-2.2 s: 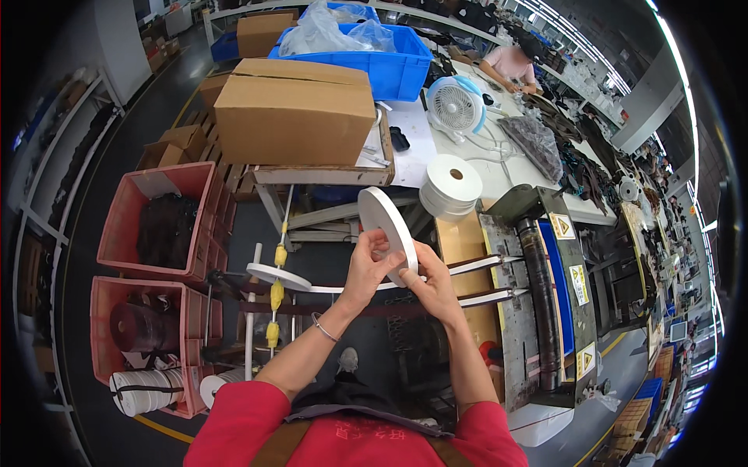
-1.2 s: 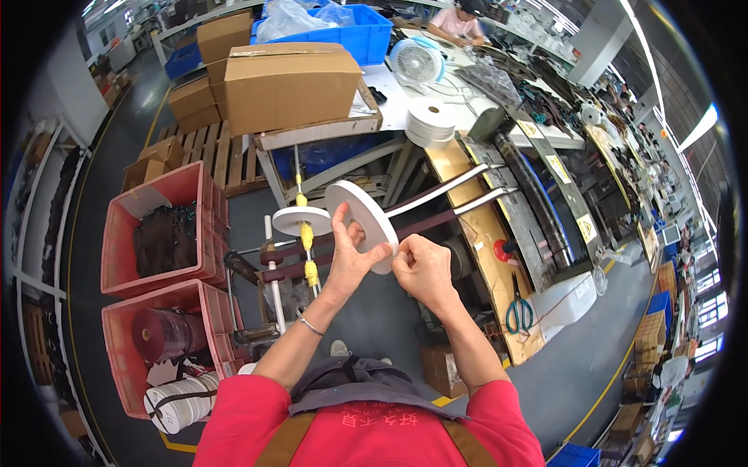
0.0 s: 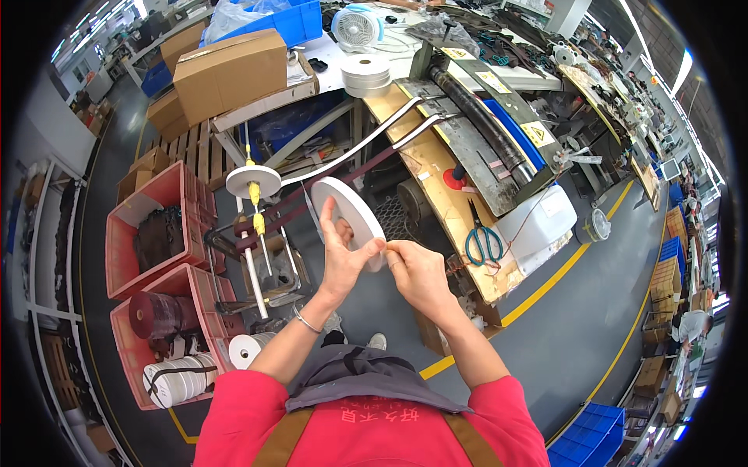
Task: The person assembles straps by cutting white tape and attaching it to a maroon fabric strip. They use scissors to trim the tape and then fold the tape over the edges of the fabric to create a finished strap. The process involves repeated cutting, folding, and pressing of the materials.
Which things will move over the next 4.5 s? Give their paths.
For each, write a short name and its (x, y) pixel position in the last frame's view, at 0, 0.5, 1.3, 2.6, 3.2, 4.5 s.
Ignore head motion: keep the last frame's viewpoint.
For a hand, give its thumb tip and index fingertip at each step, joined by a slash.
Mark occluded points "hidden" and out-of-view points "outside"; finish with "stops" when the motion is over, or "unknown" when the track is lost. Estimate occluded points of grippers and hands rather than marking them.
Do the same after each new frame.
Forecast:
white tape roll: (348, 222) (343, 236) (339, 238) (337, 262) (310, 283) (273, 296)
clear plastic wrap: hidden hidden hidden (458, 270) (457, 327) (506, 351)
left hand: (381, 240)/(334, 199) (371, 249)/(323, 211) (370, 254)/(317, 214) (300, 274)/(332, 234) (318, 306)/(314, 265) (274, 291)/(279, 268)
right hand: (393, 251)/(390, 246) (381, 254)/(385, 256) (378, 256)/(380, 256) (517, 276)/(517, 278) (566, 337)/(565, 336) (535, 319)/(528, 316)

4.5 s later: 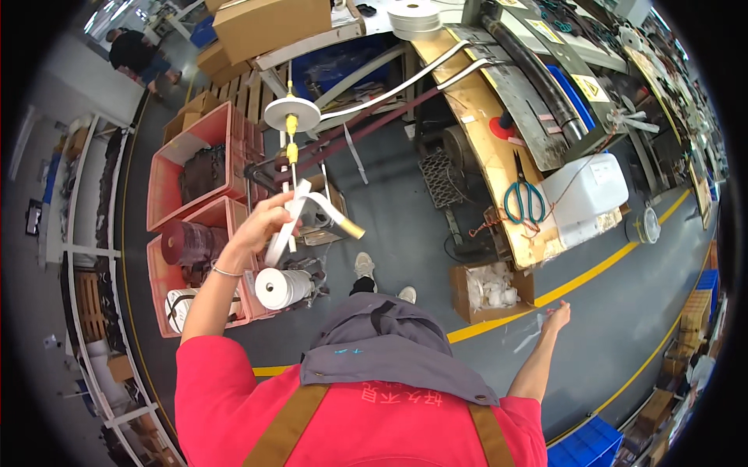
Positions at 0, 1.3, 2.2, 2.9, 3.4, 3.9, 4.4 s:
white tape roll: (289, 222) (354, 264) (304, 239) (306, 202) (302, 162) (300, 153) (296, 149)
clear plastic wrap: (532, 330) (489, 292) hidden hidden hidden hidden hidden
left hand: (288, 215)/(300, 195) (349, 266)/(360, 238) (293, 266)/(273, 245) (295, 212)/(287, 200) (289, 170)/(281, 160) (284, 164)/(278, 159) (278, 165)/(275, 160)
right hand: (568, 302)/(562, 298) (506, 313)/(504, 317) (332, 248)/(331, 245) (331, 198)/(322, 187) (325, 160)/(322, 152) (346, 130)/(340, 135) (384, 115)/(378, 118)

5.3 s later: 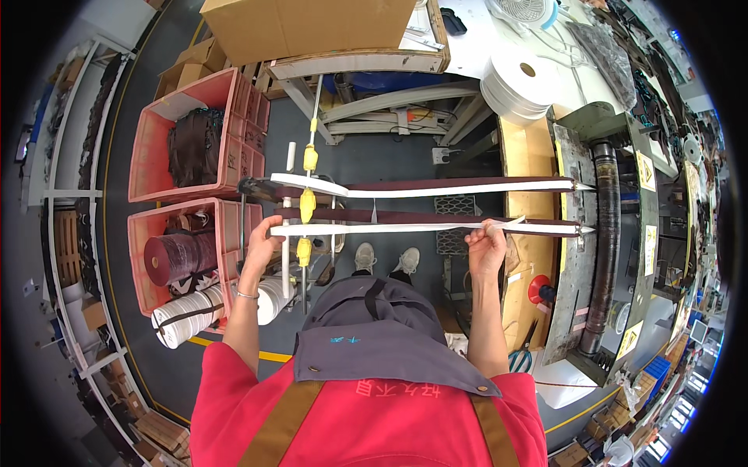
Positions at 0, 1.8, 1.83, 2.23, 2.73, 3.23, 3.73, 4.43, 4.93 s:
left hand: (280, 238)/(281, 219) (424, 243)/(424, 246) (423, 242)/(422, 245) (422, 258)/(429, 224) (435, 241)/(437, 227) (428, 236)/(423, 232) (421, 222)/(423, 227) (418, 218)/(420, 227) (410, 196)/(415, 204)

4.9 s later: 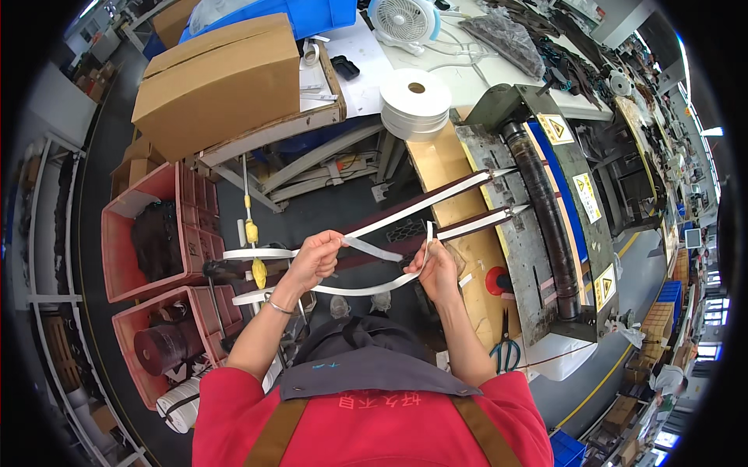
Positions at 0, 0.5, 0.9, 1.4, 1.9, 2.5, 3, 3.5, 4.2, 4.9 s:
white tape roll: (259, 297) (265, 294) (271, 294) (283, 294) stops
teal-handled scissors: (505, 348) (505, 348) (505, 348) (506, 342) (498, 359) (481, 332) (477, 323) (477, 317) (496, 348) (508, 345)
left hand: (337, 240)/(344, 246) (383, 268)/(381, 246) (412, 275)/(418, 280) (446, 285)/(451, 287) (453, 284)/(456, 288) (460, 282)/(462, 287) (459, 286)/(460, 289) (460, 281)/(460, 284) (450, 262)/(451, 263) (451, 260)/(452, 259)
right hand: (432, 244)/(425, 246) (438, 243)/(428, 243) (450, 256)/(438, 254) (497, 362)/(501, 357) (491, 367)/(490, 363) (470, 336)/(464, 323) (457, 330)/(467, 310) (460, 316)/(465, 305) (492, 349)/(505, 338) (459, 268)/(456, 262)

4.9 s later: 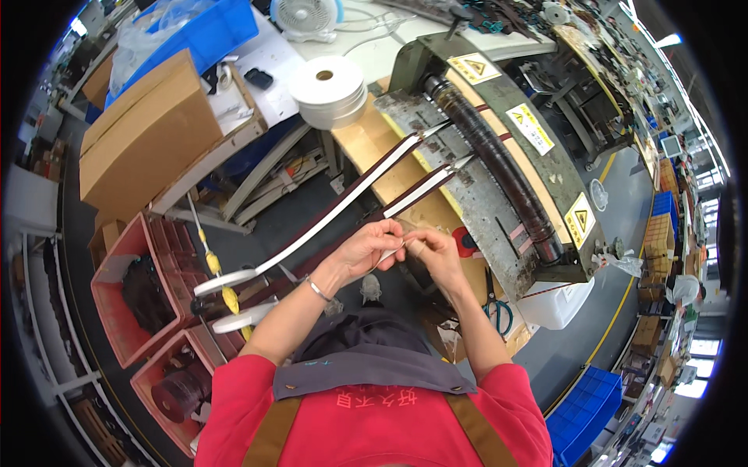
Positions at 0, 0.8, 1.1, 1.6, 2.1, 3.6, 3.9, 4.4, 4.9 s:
white tape roll: (243, 318) (242, 317) (243, 315) (232, 319) (232, 316) (228, 315) (232, 313) (241, 310) (240, 314)
left hand: (397, 237)/(400, 235) (238, 319)/(233, 301) (245, 326)/(239, 307) (377, 262)/(385, 250) (353, 247)/(363, 244) (310, 232)/(343, 252) (333, 239)/(350, 258) (332, 235)/(339, 241) (348, 216)/(351, 222)
right hand: (411, 242)/(406, 236) (431, 234)/(428, 231) (438, 233)/(435, 230) (396, 252)/(395, 234) (392, 211)/(376, 204) (363, 208)/(366, 222) (350, 252)/(343, 247) (389, 230)/(388, 224) (390, 220)/(388, 215)

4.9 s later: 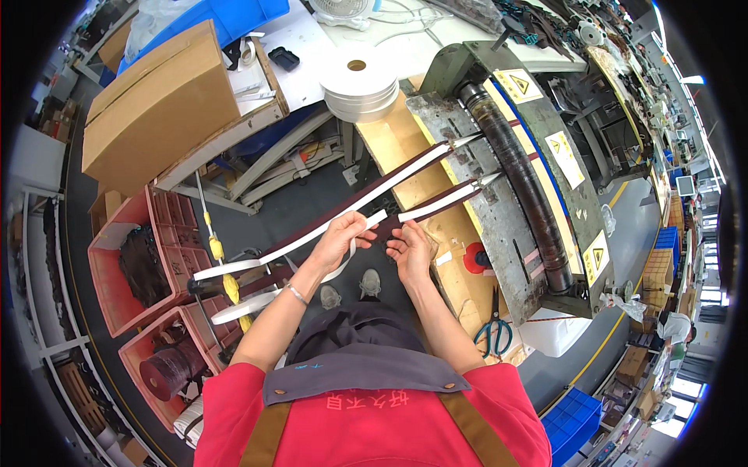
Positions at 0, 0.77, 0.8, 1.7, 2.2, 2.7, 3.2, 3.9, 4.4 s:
maroon fabric strip: (389, 224) (389, 224) (389, 224) (389, 224) (389, 224) (389, 224) (392, 226) (378, 236) (401, 229)
short white tape strip: (437, 204) (449, 203) (450, 203) (451, 205) (453, 203) (452, 201) (444, 210) (425, 203) (447, 198)
left hand: (365, 219)/(368, 224) (390, 222)/(396, 222) (391, 223)/(397, 223) (395, 232)/(399, 232) (412, 231)/(409, 234) (407, 237)/(408, 242) (364, 226)/(362, 220) (347, 248)/(346, 248) (381, 244)/(390, 240)
right hand: (406, 226)/(404, 220) (419, 224)/(417, 226) (418, 224)/(417, 225) (417, 224)/(418, 225) (417, 229)/(417, 229) (417, 232)/(412, 231) (426, 247)/(420, 248) (430, 247)/(425, 244) (439, 218)/(438, 218)

